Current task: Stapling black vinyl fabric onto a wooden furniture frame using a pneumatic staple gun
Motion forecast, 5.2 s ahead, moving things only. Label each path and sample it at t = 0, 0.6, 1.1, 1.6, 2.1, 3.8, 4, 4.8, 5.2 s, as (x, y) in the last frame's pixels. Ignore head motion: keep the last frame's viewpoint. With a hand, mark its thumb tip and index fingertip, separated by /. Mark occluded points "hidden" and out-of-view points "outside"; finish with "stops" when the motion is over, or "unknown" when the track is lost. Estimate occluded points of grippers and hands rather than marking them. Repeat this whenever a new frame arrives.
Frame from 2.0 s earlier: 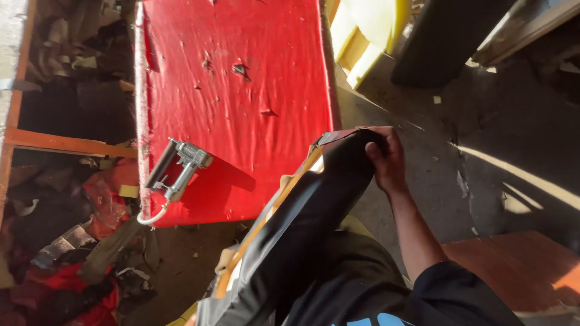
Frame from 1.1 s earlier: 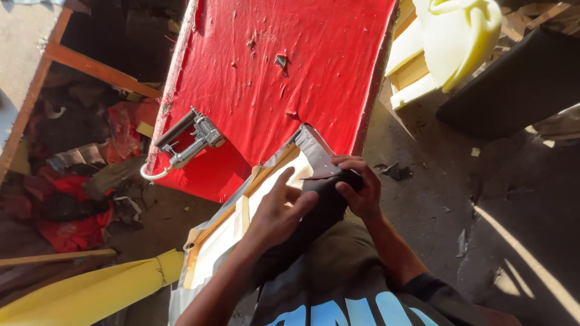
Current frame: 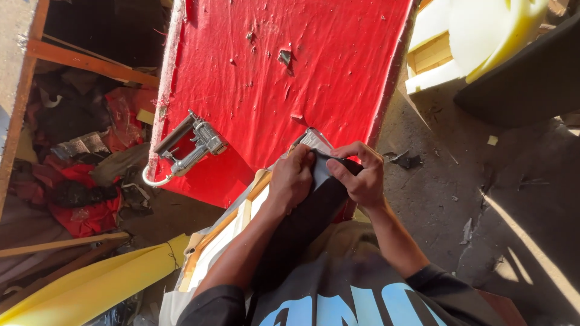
wooden frame covered in black vinyl: (267, 222) (265, 206) (267, 193) (273, 205) (275, 237) hidden hidden (293, 95) (292, 91)
pneumatic staple gun: (193, 145) (193, 145) (193, 145) (193, 145) (193, 145) (193, 145) (190, 137) (308, 223) (312, 221)
white air hose: (152, 181) (152, 181) (152, 181) (152, 181) (152, 181) (152, 181) (152, 181) (244, 244) (246, 238)
left hand: (312, 154)/(313, 157) (322, 141)/(320, 153) (324, 143)/(318, 160) (352, 165)/(341, 182) (242, 225)/(233, 208) (222, 166)/(205, 137) (213, 156)/(192, 130) (307, 247)/(304, 229) (312, 245)/(310, 233)
right hand: (327, 161)/(338, 160) (329, 144)/(342, 160) (331, 145)/(334, 152) (357, 182)/(351, 159) (371, 193)/(365, 163) unknown

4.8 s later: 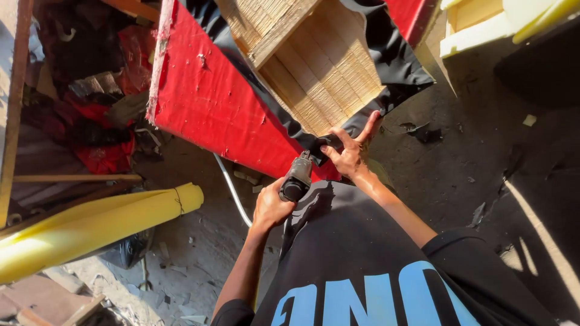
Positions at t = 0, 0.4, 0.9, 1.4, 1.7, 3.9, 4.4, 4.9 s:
pneumatic staple gun: (297, 178) (302, 176) (307, 176) (237, 247) (261, 260) (504, 190) (407, 231) (265, 261)
white air hose: (234, 193) (236, 187) (237, 187) (204, 226) (213, 229) (473, 111) (404, 204) (342, 286)
left hand: (293, 202)/(294, 184) (298, 200)/(299, 188) (300, 201)/(303, 191) (247, 265)/(240, 248) (267, 281)/(261, 256) (488, 223)/(490, 223) (410, 247)/(411, 242) (290, 265)/(285, 259)
right hand: (322, 145)/(330, 130) (324, 142)/(328, 131) (323, 142)/(328, 132) (326, 137)/(332, 128) (332, 143)/(338, 133) (498, 117)/(477, 120) unknown

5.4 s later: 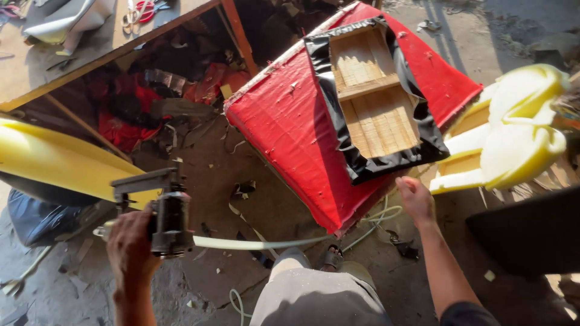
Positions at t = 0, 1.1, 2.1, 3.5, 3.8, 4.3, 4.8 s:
wooden frame covered in black vinyl: (372, 92) (380, 125) (391, 123) (366, 105) (366, 115) (385, 105) (370, 117)
pneumatic staple gun: (154, 213) (294, 141) (302, 134) stops
white air hose: (254, 245) (245, 149) hidden hidden hidden hidden hidden
left hand: (164, 222)/(151, 205) (308, 160)/(304, 144) (402, 142)/(398, 143) (401, 110)/(391, 114) (394, 115)/(395, 118) (465, 161)/(462, 139) (412, 142)/(399, 138)
right hand: (399, 180)/(401, 181) (394, 170)/(401, 172) (413, 153)/(407, 170) (405, 135)/(405, 161) (399, 135)/(406, 157) (405, 148)/(402, 162) (423, 137)/(405, 160)

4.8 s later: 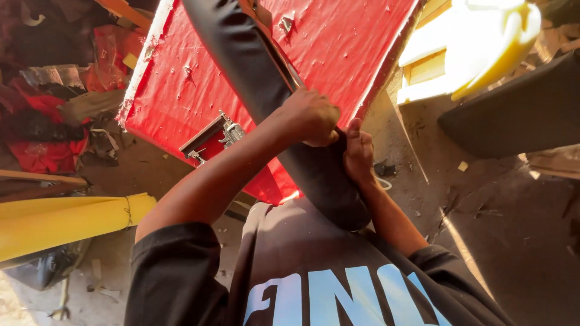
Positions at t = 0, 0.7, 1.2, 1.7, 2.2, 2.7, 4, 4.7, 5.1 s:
wooden frame covered in black vinyl: (285, 109) (287, 101) (297, 104) (286, 104) (283, 113) (275, 102) (273, 120) (249, 116) (219, 126)
pneumatic staple gun: (215, 140) (215, 140) (215, 140) (215, 140) (215, 140) (215, 140) (215, 140) (212, 165) (168, 224)
white air hose: hidden (378, 132) (378, 132) (378, 132) hidden hidden hidden hidden (133, 282)
left hand: (340, 136)/(326, 127) (352, 127)/(344, 122) (359, 116)/(350, 117) (337, 129)/(325, 130) (333, 126)/(338, 130) (312, 119)/(311, 106) (310, 59)/(300, 53) (216, 183)/(214, 161) (170, 241)/(172, 245)
right hand: (354, 121)/(341, 150) (337, 166)/(358, 181) (368, 145)/(373, 179) (333, 151)/(347, 180) (312, 141)/(329, 120) (306, 121)/(308, 151) (314, 128)/(318, 155) (281, 165)/(284, 183) (204, 183)/(222, 199)

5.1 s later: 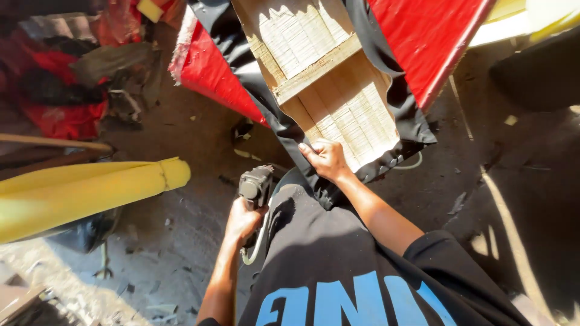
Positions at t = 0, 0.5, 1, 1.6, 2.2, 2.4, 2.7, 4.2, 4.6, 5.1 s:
wooden frame covered in black vinyl: (319, 77) (314, 72) (320, 71) (333, 55) (337, 69) (334, 67) (335, 69) (332, 64) (327, 59) (326, 77)
pneumatic staple gun: (256, 188) (273, 168) (273, 194) (282, 205) (299, 185) (302, 190) (293, 199) (297, 215) (253, 194) (217, 84)
white air hose: (254, 249) (263, 240) (268, 264) (255, 258) (418, 183) (424, 184) (414, 181) (415, 179) hidden hidden
left hand: (266, 206)/(266, 210) (281, 194)/(280, 198) (283, 221)/(283, 221) (290, 229)/(284, 206) (305, 210)/(301, 196) (307, 214)/(302, 204) (299, 224)/(298, 219) (300, 238)/(297, 226) (263, 211)/(249, 187) (236, 100)/(215, 75)
right hand: (301, 144)/(320, 161) (295, 143)/(313, 158) (297, 148)/(318, 158) (325, 159)/(328, 158) (314, 154)/(333, 161) (312, 154)/(330, 160) (313, 158)/(332, 160) (314, 163)/(327, 164) (279, 142)/(299, 110) (338, 135)/(359, 132)

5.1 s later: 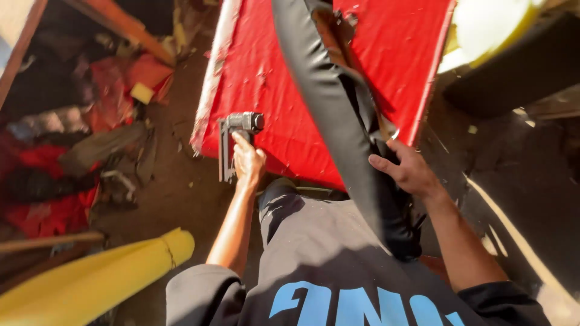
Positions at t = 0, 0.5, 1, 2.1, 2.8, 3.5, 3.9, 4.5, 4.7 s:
wooden frame covered in black vinyl: (344, 113) (374, 107) (394, 102) (343, 111) (338, 126) (329, 132) (334, 126) (369, 153) (377, 150)
pneumatic staple gun: (238, 140) (253, 135) (323, 113) (252, 133) (275, 213) (293, 211) (269, 220) (254, 136) (264, 132)
white air hose: hidden hidden (491, 140) (266, 195) hidden hidden hidden hidden hidden
left hand: (254, 153)/(233, 133) (273, 148)/(253, 128) (442, 149)/(443, 108) (276, 153)/(253, 135) (292, 232)/(293, 237) (307, 228)/(307, 225) (287, 241)/(279, 232) (271, 151)/(250, 131) (289, 143)/(266, 124)
right hand: (369, 159)/(382, 153) (408, 117)/(406, 147) (408, 116)/(405, 139) (356, 138)/(372, 160) (315, 162)/(334, 175) (305, 174)/(321, 183) (297, 183)/(314, 162) (400, 187)/(394, 170) (408, 171)/(405, 175)

